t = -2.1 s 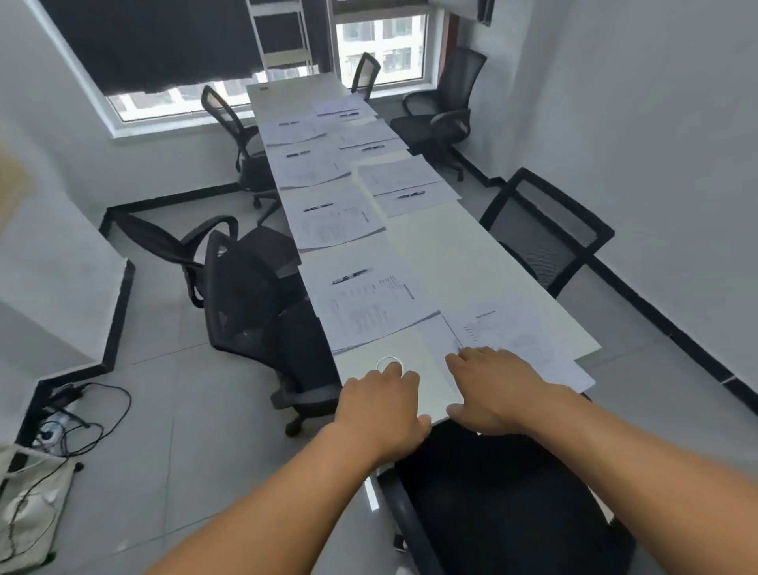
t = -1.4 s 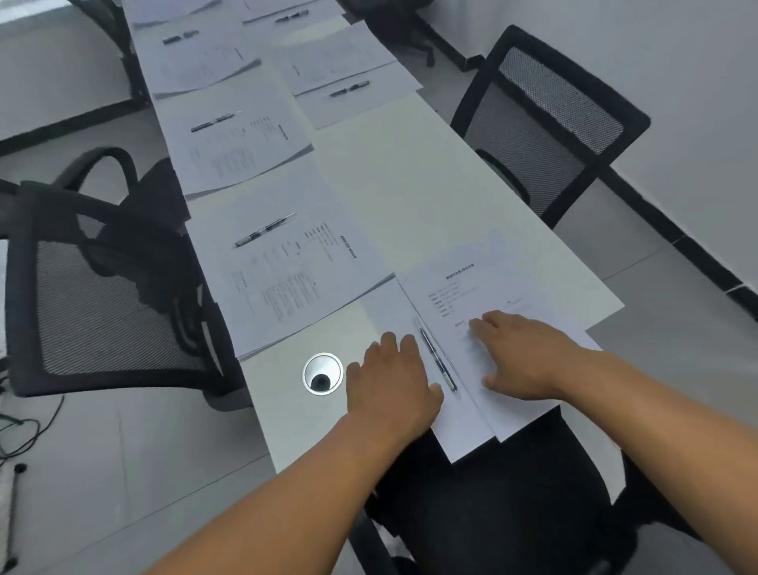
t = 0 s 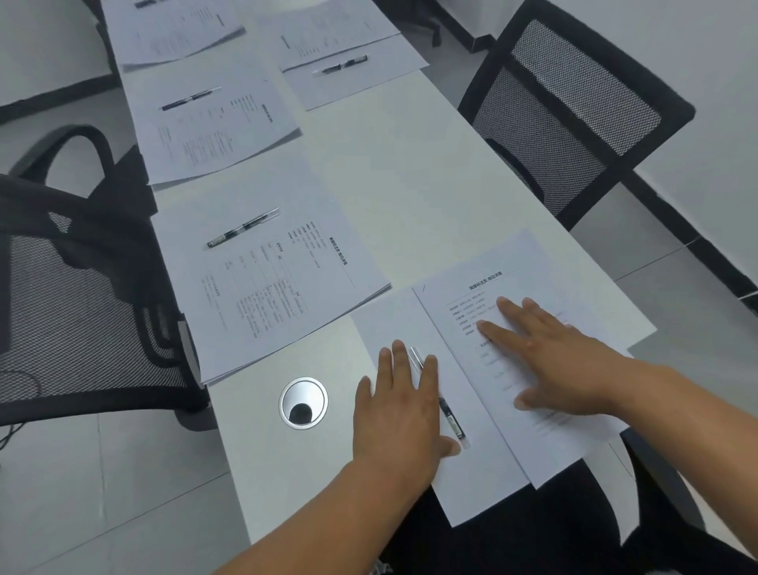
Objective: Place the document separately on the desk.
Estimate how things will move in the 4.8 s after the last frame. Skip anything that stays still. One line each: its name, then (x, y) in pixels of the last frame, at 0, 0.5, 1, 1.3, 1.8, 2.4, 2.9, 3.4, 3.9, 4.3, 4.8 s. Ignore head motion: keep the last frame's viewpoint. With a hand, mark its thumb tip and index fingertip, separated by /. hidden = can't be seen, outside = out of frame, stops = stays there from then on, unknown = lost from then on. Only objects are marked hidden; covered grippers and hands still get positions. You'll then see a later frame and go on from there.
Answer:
printed document: (521, 353) (522, 353) (526, 335) stops
left hand: (455, 432)/(432, 346) (452, 438)/(436, 345) (385, 405)/(349, 300) (205, 421)/(156, 287) unknown
right hand: (515, 397)/(483, 313) (511, 396)/(482, 312) (434, 360)/(427, 306) (242, 370)/(258, 300) unknown

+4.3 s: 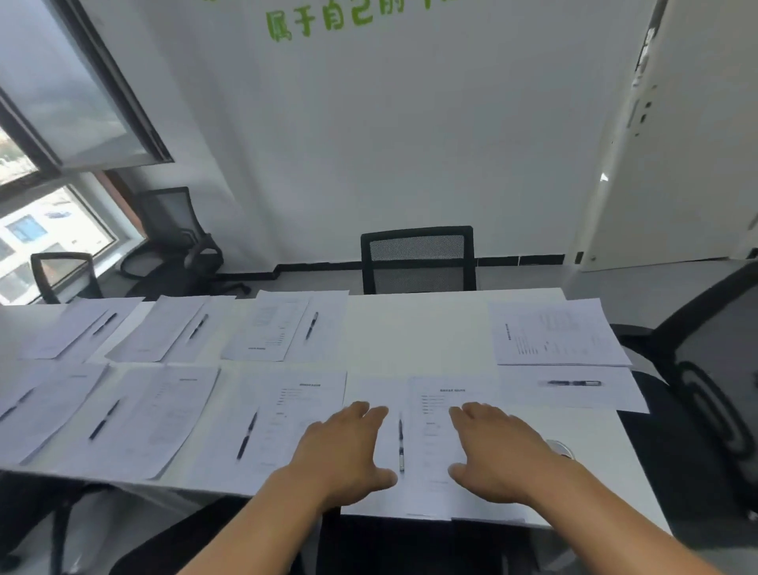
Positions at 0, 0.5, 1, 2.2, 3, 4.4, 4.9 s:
printed document: (462, 448) (462, 448) (458, 451) (470, 468) (464, 463) (466, 453) (466, 453)
left hand: (396, 467)/(388, 398) (400, 462)/(402, 404) (388, 475)/(407, 415) (393, 491)/(402, 434) (392, 486)/(399, 428) (370, 475)/(374, 412) (284, 443)/(276, 368)
right hand: (457, 460)/(460, 427) (440, 456)/(442, 424) (425, 460)/(429, 405) (436, 492)/(436, 428) (430, 491)/(430, 425) (396, 470)/(413, 412) (322, 424)/(327, 359)

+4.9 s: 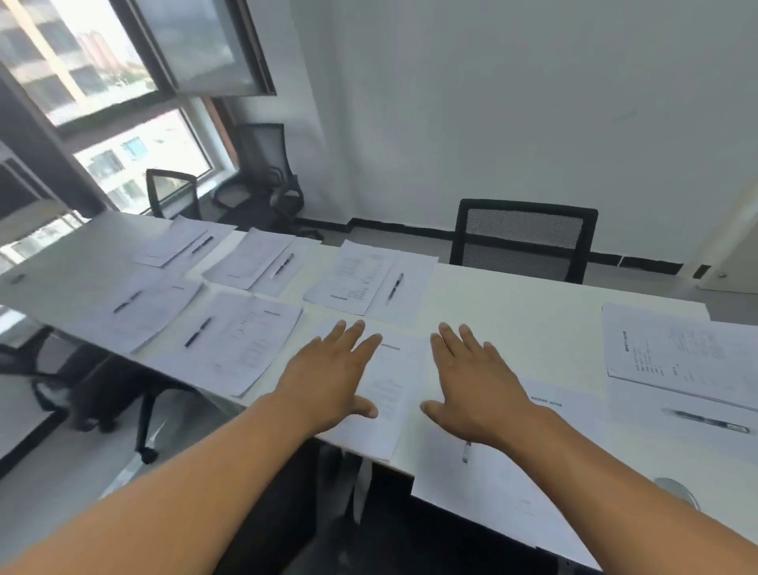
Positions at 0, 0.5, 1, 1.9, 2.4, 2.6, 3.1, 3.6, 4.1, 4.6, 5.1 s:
blank white sheet: (320, 356) (320, 356) (320, 356) (320, 356) (320, 356) (305, 370) (309, 371) (309, 372) (312, 375) stops
left hand: (380, 405)/(380, 324) (253, 416)/(248, 308) (144, 500)/(163, 390) (278, 421)/(302, 364) (296, 407)/(325, 364) (301, 410)/(331, 366) (302, 404)/(325, 358) (292, 393)/(324, 356) (298, 391)/(326, 358) stops
right hand: (423, 396)/(436, 327) (318, 393)/(328, 304) (171, 477)/(199, 389) (326, 413)/(344, 378) (329, 400)/(348, 361) (324, 402)/(344, 363) (327, 408)/(345, 367) (330, 411)/(346, 369) (330, 415)/(347, 373) (331, 423)/(348, 379) (336, 419)/(354, 375)

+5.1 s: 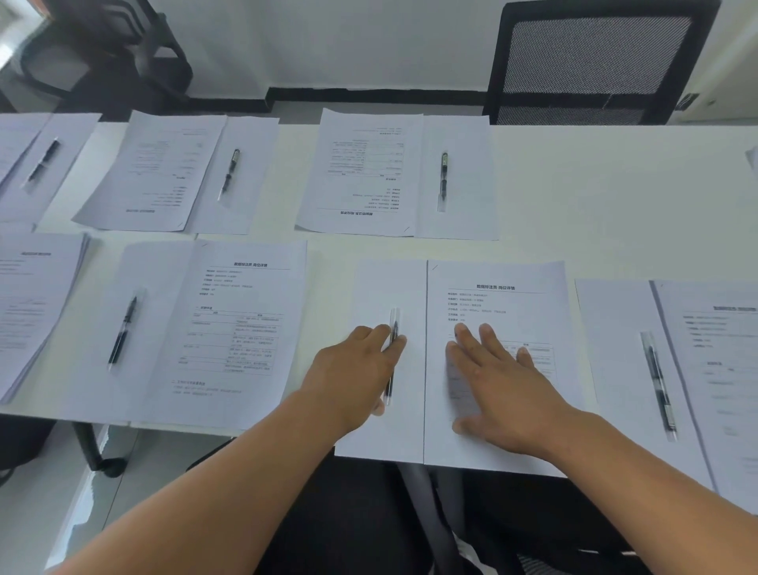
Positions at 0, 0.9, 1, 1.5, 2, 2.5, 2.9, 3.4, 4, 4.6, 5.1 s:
left hand: (374, 391)/(401, 327) (373, 406)/(352, 326) (349, 408)/(320, 314) outside unknown
right hand: (455, 418)/(451, 338) (417, 388)/(427, 325) (386, 383)/(394, 330) outside unknown

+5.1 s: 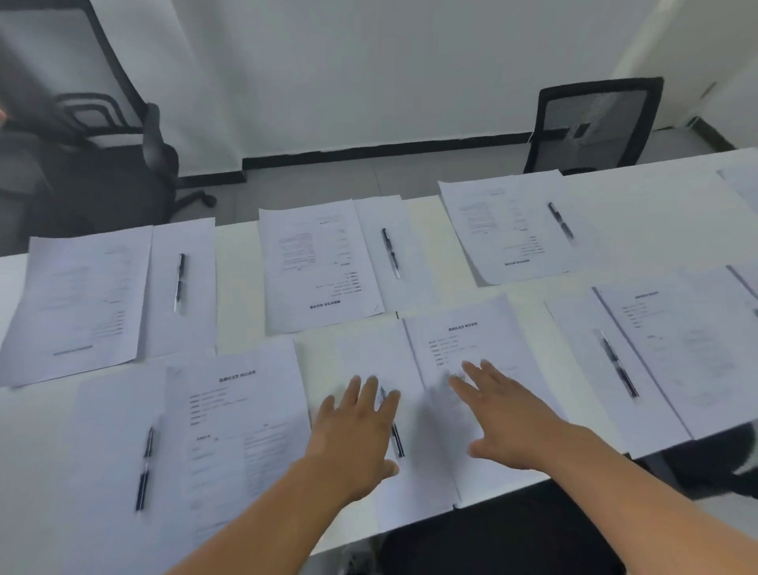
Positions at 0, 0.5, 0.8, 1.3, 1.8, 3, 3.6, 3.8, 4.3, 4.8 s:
printed document: (486, 397) (481, 394) (487, 397) (496, 414) (500, 412) (493, 398) stops
blank white sheet: (385, 421) (384, 423) (385, 422) (396, 437) stops
left hand: (396, 458)/(395, 382) (412, 473)/(410, 391) (410, 474)/(411, 395) (415, 487)/(419, 407) (414, 488)/(420, 407) (394, 477)/(392, 387) outside/(283, 462) outside unknown
right hand: (470, 442)/(451, 369) (454, 444)/(432, 370) (458, 448)/(437, 376) (461, 467)/(444, 391) (464, 463)/(448, 387) (430, 444)/(423, 375) outside/(365, 476) outside unknown

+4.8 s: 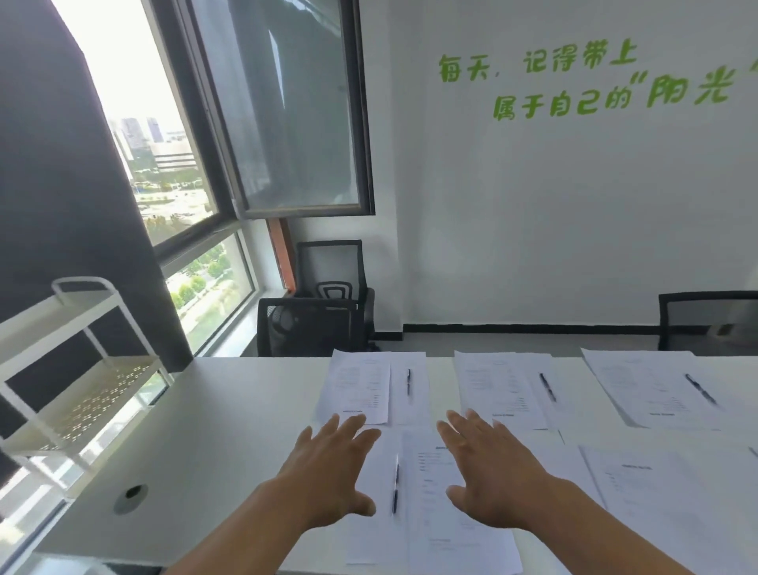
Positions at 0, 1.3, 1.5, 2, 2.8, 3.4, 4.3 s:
printed document: (459, 504) (459, 504) (453, 508) (457, 511) (446, 512) stops
black pen: (396, 487) (396, 487) (396, 487) (387, 492) (375, 495) stops
left hand: (375, 503)/(378, 423) (383, 505)/(397, 457) (385, 507)/(401, 459) (384, 513)/(395, 464) (375, 518)/(386, 467) stops
right hand: (450, 479)/(441, 414) (430, 512)/(428, 464) (425, 509)/(426, 460) (419, 518)/(422, 467) (410, 521)/(413, 467) stops

